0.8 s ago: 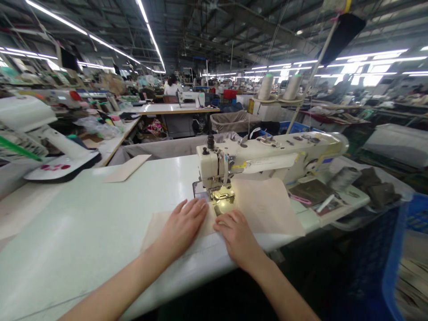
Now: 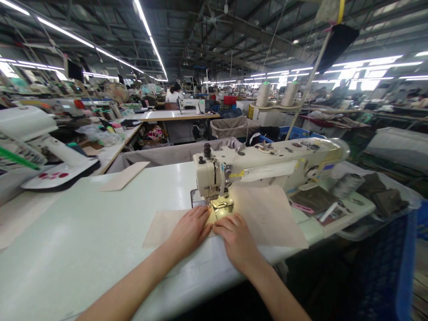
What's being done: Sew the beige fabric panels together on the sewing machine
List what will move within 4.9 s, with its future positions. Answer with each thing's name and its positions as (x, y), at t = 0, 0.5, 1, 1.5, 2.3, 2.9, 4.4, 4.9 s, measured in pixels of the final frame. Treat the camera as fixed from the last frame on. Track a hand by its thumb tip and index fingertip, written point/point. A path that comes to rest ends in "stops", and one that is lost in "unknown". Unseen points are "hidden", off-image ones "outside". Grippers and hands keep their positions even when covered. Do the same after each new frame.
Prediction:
beige fabric panel: (186, 226) (186, 227) (185, 215) (184, 205) (181, 210) (182, 209) (211, 249) (207, 231)
left hand: (210, 223)/(213, 216) (209, 228)/(212, 220) (209, 227)/(213, 227) (206, 214)/(212, 212) (203, 217)/(209, 208) (203, 216)/(207, 206) (208, 227)/(212, 217) (208, 227)/(212, 222)
right hand: (221, 231)/(210, 232) (221, 233)/(209, 233) (219, 226)/(207, 223) (220, 226)/(208, 223) (220, 232)/(210, 227) (220, 231)/(210, 227) (214, 236)/(212, 232) (210, 228)/(210, 224)

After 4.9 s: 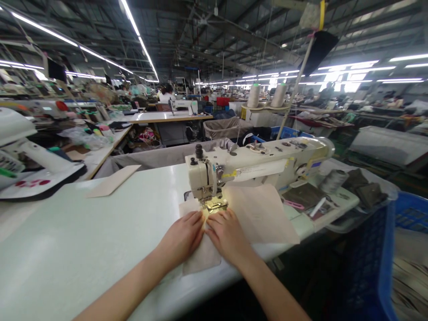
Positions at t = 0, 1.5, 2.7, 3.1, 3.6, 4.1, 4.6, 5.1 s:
beige fabric panel: (201, 234) (178, 186) (178, 166) stops
beige fabric panel: (261, 212) (261, 210) (260, 204) (257, 205) (253, 204) (249, 211) (193, 266) (190, 237)
left hand: (202, 229)/(207, 224) (178, 198)/(178, 190) (195, 232)/(200, 226) (196, 229)/(202, 225) (232, 236)/(248, 226) (224, 235)/(225, 210) (144, 306)/(171, 282) (164, 235)/(163, 245)
right hand: (205, 230)/(205, 226) (241, 222)/(245, 230) (247, 227)/(254, 229) (262, 202)/(263, 212) (254, 205)/(259, 215) (257, 213)/(254, 227) outside/(197, 277) (217, 226)/(225, 206)

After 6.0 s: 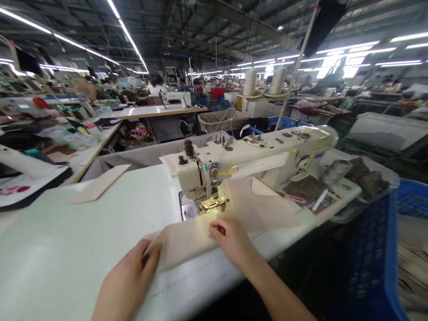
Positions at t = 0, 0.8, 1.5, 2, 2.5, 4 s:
beige fabric panel: (189, 241) (184, 244) (186, 244) (181, 235) (185, 207) (183, 200)
left hand: (158, 247)/(157, 253) (151, 244)/(149, 245) (151, 246)/(151, 237) (173, 234)/(175, 228) (193, 207)/(196, 195) (197, 231)/(205, 223)
right hand: (213, 230)/(209, 231) (215, 230)/(210, 233) (214, 231)/(211, 235) (209, 239)/(206, 236) (202, 243)/(199, 232) (201, 235)/(198, 224)

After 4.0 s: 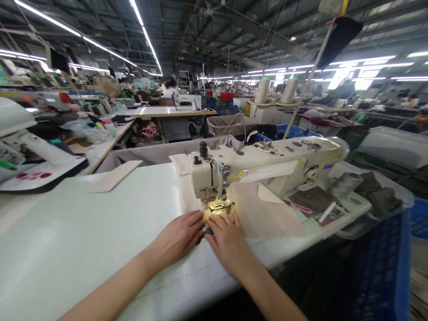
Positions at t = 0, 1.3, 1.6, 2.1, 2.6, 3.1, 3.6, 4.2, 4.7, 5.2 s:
beige fabric panel: (191, 198) (170, 221) (172, 222) (191, 191) (185, 189) (176, 245) (179, 234) (178, 239) (176, 216) (174, 213)
left hand: (203, 230)/(211, 223) (203, 235)/(206, 226) (206, 236)/(204, 230) (197, 210)/(203, 205) (194, 209)/(200, 202) (199, 234)/(210, 223) (196, 228)/(210, 220) (205, 246)/(213, 237) (202, 221)/(207, 220) (200, 217)/(208, 211)
right hand: (206, 234)/(204, 223) (212, 234)/(209, 225) (214, 239)/(208, 231) (214, 238)/(207, 230) (213, 238)/(208, 231) (208, 241)/(205, 236) (209, 240)/(205, 234) (213, 243)/(207, 234) (207, 224)/(204, 218) (209, 233)/(205, 224)

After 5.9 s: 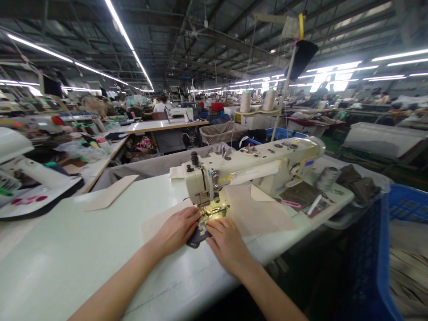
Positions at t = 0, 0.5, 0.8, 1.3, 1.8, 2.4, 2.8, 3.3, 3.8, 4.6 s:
beige fabric panel: (171, 221) (173, 247) (184, 243) (179, 248) (180, 239) (178, 238) (178, 236) (176, 216) (174, 215) (201, 266)
left hand: (198, 221)/(205, 216) (183, 217)/(190, 209) (168, 233)/(164, 229) (198, 240)/(205, 230) (203, 230)/(208, 222) (204, 229)/(208, 224) (205, 246)/(212, 239) (201, 223)/(205, 223) (199, 221)/(204, 214) (201, 231)/(206, 228)
right hand: (207, 237)/(202, 229) (223, 226)/(215, 219) (227, 235)/(213, 231) (218, 244)/(208, 247) (215, 235)/(206, 236) (214, 234)/(206, 235) (216, 242)/(205, 238) (210, 227)/(202, 224) (212, 235)/(204, 231) (206, 244)/(205, 239)

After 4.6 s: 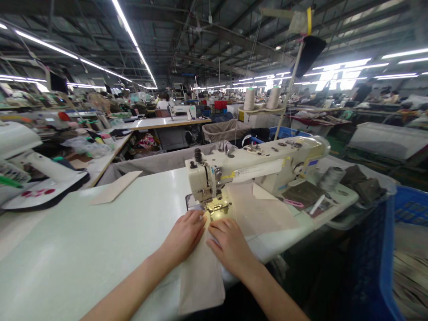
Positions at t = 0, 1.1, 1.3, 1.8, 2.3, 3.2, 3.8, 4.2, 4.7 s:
beige fabric panel: (202, 260) (203, 235) (203, 235) (191, 230) (179, 183) hidden hidden hidden hidden
beige fabric panel: (258, 208) (258, 208) (258, 208) (257, 209) (257, 206) (217, 254) (187, 249) (191, 239) (193, 236)
left hand: (202, 227)/(207, 224) (201, 213)/(203, 212) (200, 212)/(204, 208) (204, 261)/(203, 235) (187, 203)/(188, 193) (176, 277)/(204, 261) (164, 263)/(168, 269) (166, 242)/(161, 258) (164, 242)/(163, 248)
right hand: (207, 240)/(206, 235) (208, 223)/(207, 223) (208, 225)/(207, 224) (244, 232)/(246, 228) (243, 223)/(250, 233) (256, 210)/(254, 208) (221, 272)/(212, 270) (219, 230)/(223, 223) (219, 232)/(214, 232)

